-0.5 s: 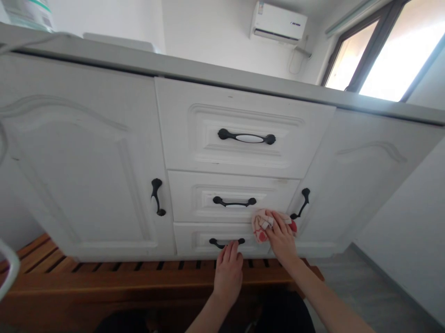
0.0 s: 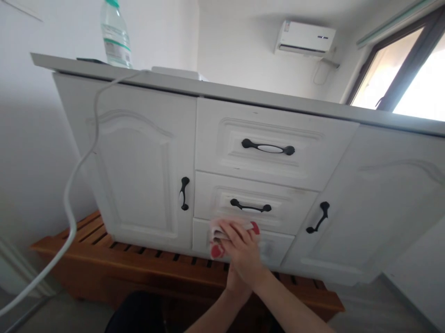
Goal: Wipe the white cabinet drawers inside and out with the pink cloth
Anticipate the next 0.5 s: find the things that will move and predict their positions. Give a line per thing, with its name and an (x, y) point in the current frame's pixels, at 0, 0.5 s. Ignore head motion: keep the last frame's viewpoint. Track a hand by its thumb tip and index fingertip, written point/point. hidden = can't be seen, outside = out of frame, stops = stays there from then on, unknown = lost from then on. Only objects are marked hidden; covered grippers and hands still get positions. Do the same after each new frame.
left hand: (255, 256)/(258, 247) (245, 269)/(250, 257)

